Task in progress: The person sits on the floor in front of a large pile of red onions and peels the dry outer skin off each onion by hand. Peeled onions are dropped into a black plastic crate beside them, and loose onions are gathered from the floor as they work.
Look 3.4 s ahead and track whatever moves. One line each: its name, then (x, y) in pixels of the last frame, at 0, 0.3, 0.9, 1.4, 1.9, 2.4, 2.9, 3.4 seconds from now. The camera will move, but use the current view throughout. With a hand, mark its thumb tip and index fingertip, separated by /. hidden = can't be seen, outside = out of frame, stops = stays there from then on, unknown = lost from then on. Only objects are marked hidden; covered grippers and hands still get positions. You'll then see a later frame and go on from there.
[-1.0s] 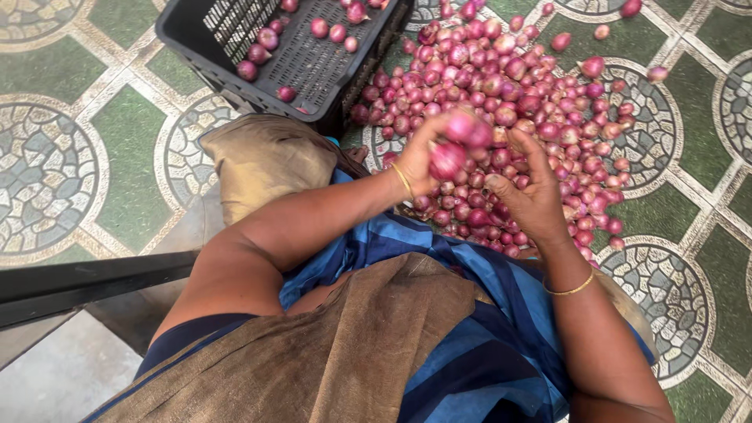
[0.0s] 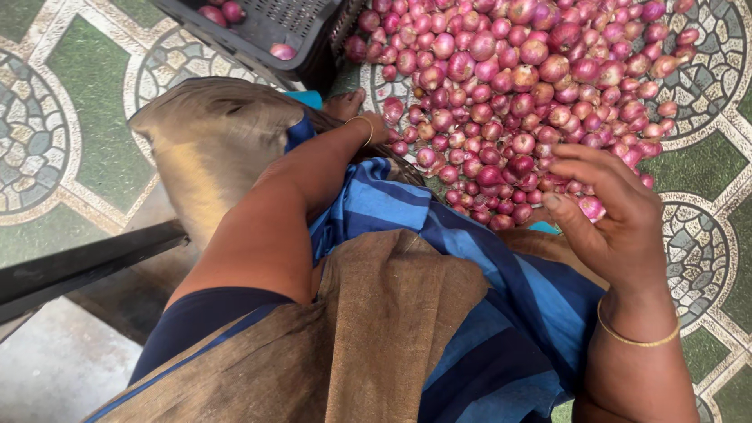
red onion: hidden hidden hidden hidden hidden (575, 131) (563, 115) (545, 150)
pale pink onion: hidden hidden hidden hidden hidden hidden (577, 84) (555, 54)
left hand: (402, 130)/(385, 127) (397, 144)/(392, 127) (418, 158)/(425, 121) (415, 162)/(426, 129) (440, 131)/(438, 114) (547, 156)/(591, 119) (579, 136)/(592, 67) (580, 69)/(566, 41)
right hand: (542, 196)/(557, 166) (575, 185)/(591, 156) (589, 176)/(595, 146) (578, 168)/(582, 147) (592, 165)/(597, 145) (637, 129)/(585, 111) (593, 153)/(611, 116) (551, 155)/(584, 129)

